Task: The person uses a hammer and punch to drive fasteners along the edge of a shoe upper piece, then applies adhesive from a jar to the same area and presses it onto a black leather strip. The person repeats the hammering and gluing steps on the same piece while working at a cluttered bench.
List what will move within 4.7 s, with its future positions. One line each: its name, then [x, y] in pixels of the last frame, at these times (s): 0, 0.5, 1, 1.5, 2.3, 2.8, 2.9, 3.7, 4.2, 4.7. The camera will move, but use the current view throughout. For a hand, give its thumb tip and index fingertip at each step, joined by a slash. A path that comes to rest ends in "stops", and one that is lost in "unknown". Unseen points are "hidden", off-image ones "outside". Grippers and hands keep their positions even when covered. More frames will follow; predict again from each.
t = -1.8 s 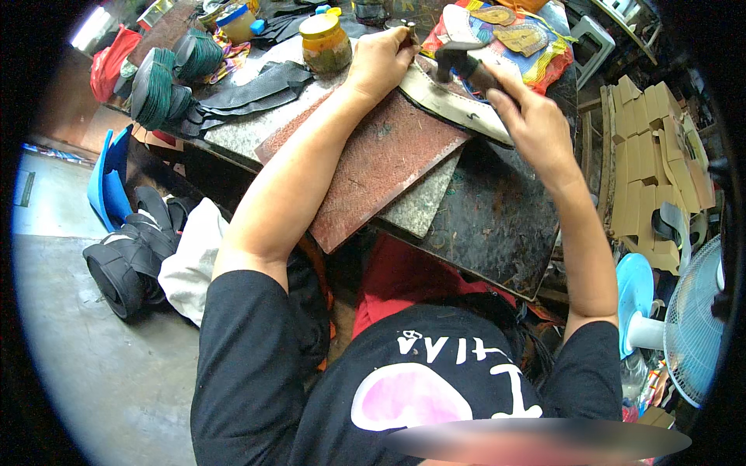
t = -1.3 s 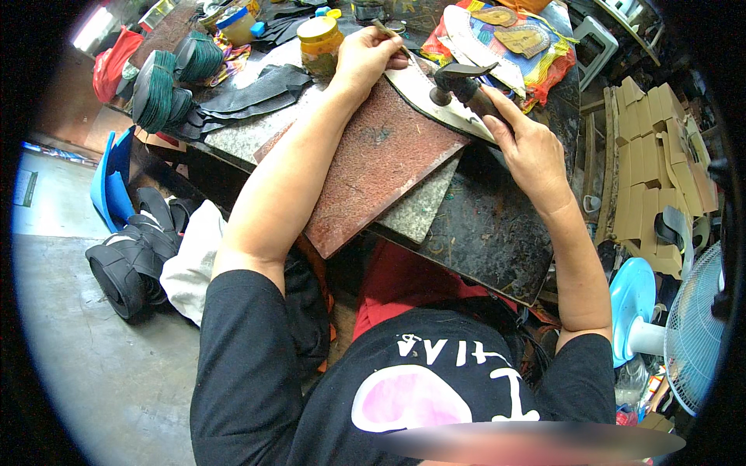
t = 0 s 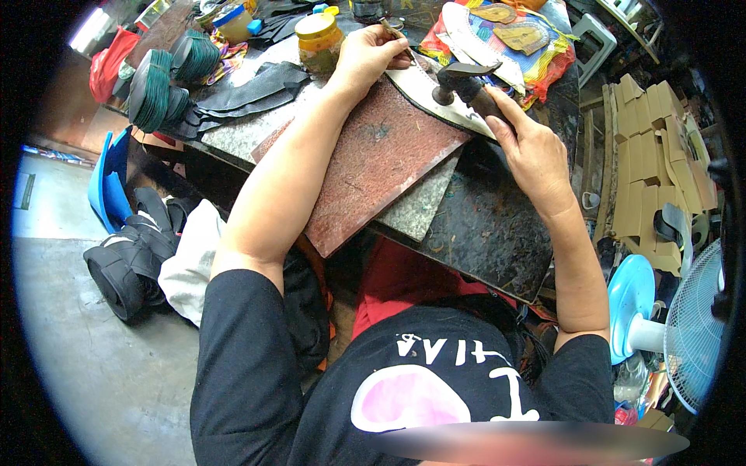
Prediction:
hammer with wooden handle: [476, 97] [496, 58] [521, 62] [610, 27] [476, 93] [510, 33] [602, 27] [489, 98] [517, 47] [479, 81]
thin metal punch: [397, 37] [407, 36] [398, 36] [404, 35] [396, 37] [417, 37] [423, 39] [381, 30] [412, 31] [406, 33]
left hand: [404, 38]/[406, 40] [413, 47]/[410, 43] [407, 42]/[406, 42] [409, 46]/[407, 40] [404, 40]/[406, 41] [419, 52]/[415, 45] [425, 55]/[421, 45] [394, 31]/[396, 32] [418, 46]/[412, 37] [408, 42]/[405, 39]
right hand: [490, 118]/[490, 90] [508, 79]/[506, 50] [536, 84]/[535, 50] [613, 34]/[620, 3] [488, 113]/[488, 85] [531, 66]/[528, 34] [567, 46]/[565, 11] [502, 119]/[502, 91] [534, 77]/[532, 45] [491, 98]/[491, 72]

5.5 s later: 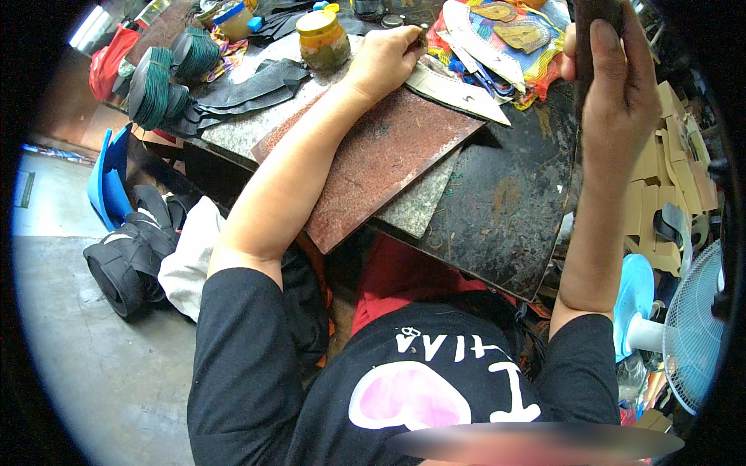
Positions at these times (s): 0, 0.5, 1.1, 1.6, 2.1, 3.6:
hammer with wooden handle: [594, 16] [481, 81] [480, 79] [491, 49] [482, 88] [474, 76]
thin metal punch: [422, 35] [396, 33] [405, 37] [421, 36] [402, 29] [392, 33]
curved white shoe upper piece: [445, 92] [433, 86] [435, 86] [446, 90] [427, 79] [427, 82]
left hand: [424, 49]/[419, 39] [405, 36]/[405, 35] [413, 43]/[411, 41] [427, 51]/[420, 42] [404, 35]/[404, 34] [400, 35]/[402, 35]
right hand: [559, 33]/outside [491, 101]/[493, 74] [491, 96]/[493, 73] [498, 71]/[500, 45] [494, 107]/[495, 77] [483, 93]/[486, 68]

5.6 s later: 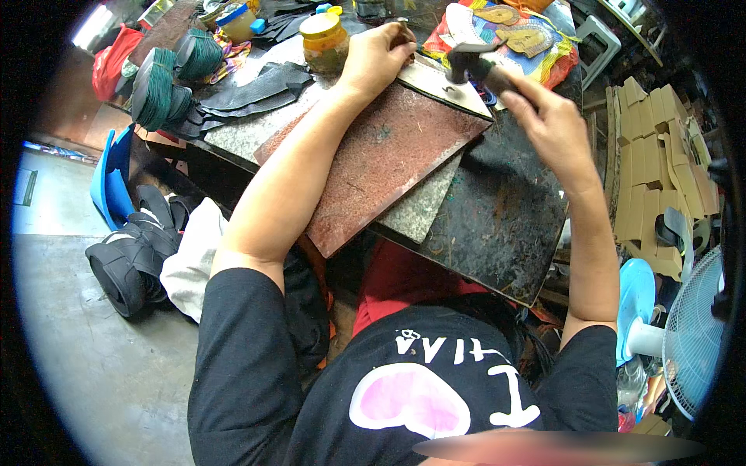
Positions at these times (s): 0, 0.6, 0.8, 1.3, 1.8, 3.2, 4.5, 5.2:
hammer with wooden handle: [492, 77] [483, 64] [477, 80] [479, 80] [488, 44] [512, 69] [559, 16] [473, 79]
thin metal punch: [406, 31] [408, 32] [392, 36] [401, 37] [422, 39] [418, 30] [417, 33] [398, 37]
left hand: [411, 44]/[406, 40] [412, 45]/[406, 37] [395, 33]/[398, 33] [408, 43]/[403, 40] [423, 48]/[416, 40] [421, 47]/[418, 39] [419, 46]/[413, 33] [404, 38]/[406, 38]
right hand: [504, 92]/[503, 72] [491, 83]/[493, 59] [488, 99]/[490, 75] [489, 96]/[491, 74] [490, 62]/[495, 36] [520, 89]/[519, 62] [546, 35]/[550, 1] [481, 97]/[485, 67]

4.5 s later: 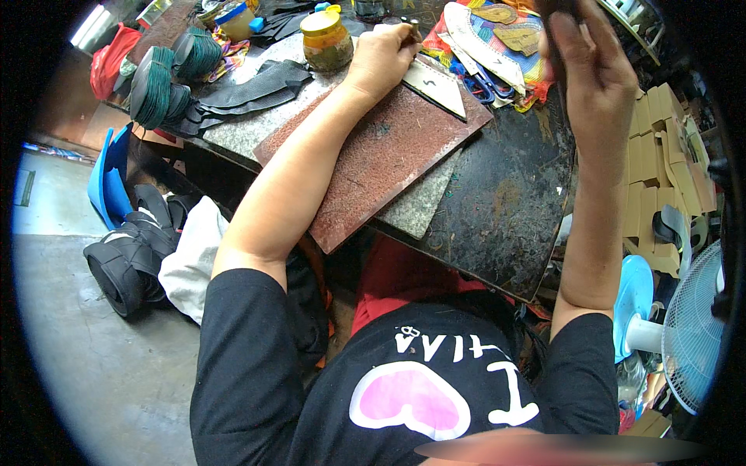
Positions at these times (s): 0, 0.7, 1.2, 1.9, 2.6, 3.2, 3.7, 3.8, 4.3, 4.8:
hammer with wooden handle: [556, 14] [471, 77] [543, 17] [478, 81] [483, 41] [476, 81] [509, 24] [495, 55] [480, 85] [565, 27]
thin metal punch: [415, 31] [396, 36] [415, 33] [397, 37] [427, 41] [406, 37] [433, 40] [424, 38] [407, 38] [437, 41]
left hand: [417, 44]/[412, 31] [402, 36]/[405, 37] [419, 46]/[413, 37] [402, 36]/[404, 37] [428, 50]/[421, 40] [415, 43]/[412, 43] [432, 52]/[425, 41] [429, 50]/[422, 39] [417, 46]/[416, 44] [438, 56]/[433, 45]
right hand: [543, 33]/outside [479, 94]/[482, 65] [545, 42]/[548, 10] [487, 99]/[491, 74] [498, 55]/[501, 27] [489, 102]/[491, 78] [509, 58]/[509, 25] [498, 72]/[501, 45] [492, 106]/[495, 81] [540, 49]/[534, 19]

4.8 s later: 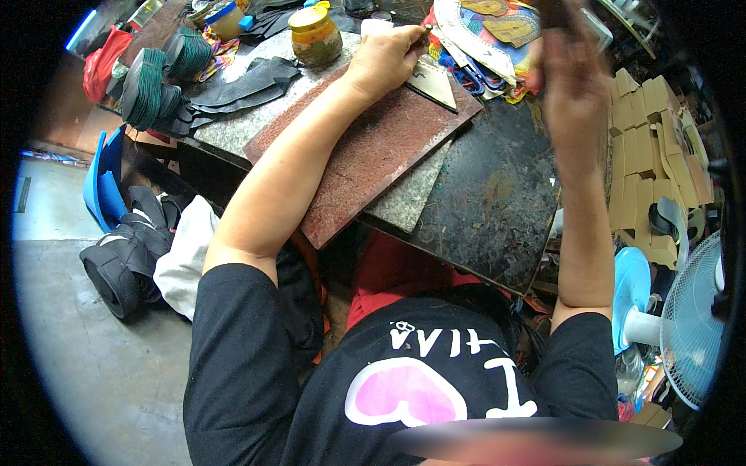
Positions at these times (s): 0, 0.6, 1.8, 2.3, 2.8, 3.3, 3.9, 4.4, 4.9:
hammer with wooden handle: [554, 15] [472, 79] [479, 81] [606, 27] [476, 83] [489, 69] [480, 83] [488, 72] [508, 60]
thin metal punch: [425, 34] [399, 32] [403, 34] [431, 35] [400, 32] [417, 34] [424, 35] [414, 35] [433, 38]
left hand: [427, 48]/[422, 37] [407, 37]/[408, 37] [413, 42]/[411, 39] [434, 51]/[430, 42] [412, 37]/[412, 35] [427, 50]/[425, 42] [426, 47]/[420, 37] [423, 47]/[418, 42] [437, 52]/[434, 42]
right hand: [529, 38]/[523, 9] [484, 100]/[488, 74] [490, 100]/[492, 73] [578, 53]/[571, 12] [484, 102]/[488, 72] [504, 83]/[503, 53] [492, 98]/[492, 69] [502, 88]/[503, 57] [510, 84]/[512, 56]

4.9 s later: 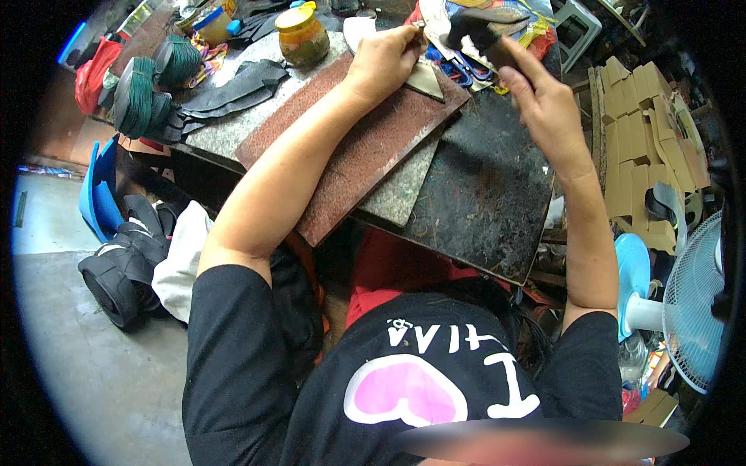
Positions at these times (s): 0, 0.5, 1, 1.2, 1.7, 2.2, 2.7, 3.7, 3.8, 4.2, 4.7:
hammer with wooden handle: [494, 50] [470, 77] [497, 47] [546, 20] [474, 84] [476, 78] [490, 59] [537, 121] [535, 144] [571, 180] [571, 180]
thin metal punch: [418, 33] [401, 32] [430, 37] [429, 35] [410, 32] [402, 31] [414, 33] [401, 27] [416, 30] [514, 120] [453, 136]
curved white shoe upper piece: [421, 77] [413, 76] [423, 78] [423, 79] [416, 77] [413, 73] [417, 75] [413, 66] [418, 68] [438, 101] [468, 148]
left hand: [423, 46]/[419, 37] [415, 42]/[413, 40] [433, 51]/[428, 40] [431, 51]/[427, 42] [419, 42]/[416, 39] [409, 38]/[409, 37] [424, 48]/[420, 39] [415, 36]/[412, 33] [421, 40]/[418, 34] [499, 137]/[498, 126] [456, 151]/[451, 159]
right hand: [497, 74]/[498, 46] [481, 97]/[483, 72] [519, 64]/[518, 36] [551, 54]/[551, 18] [483, 98]/[485, 73] [482, 95]/[482, 74] [503, 74]/[501, 47] [535, 143]/[543, 122] [533, 154]/[541, 138] [491, 160]/[479, 163] [520, 172]/[508, 150]

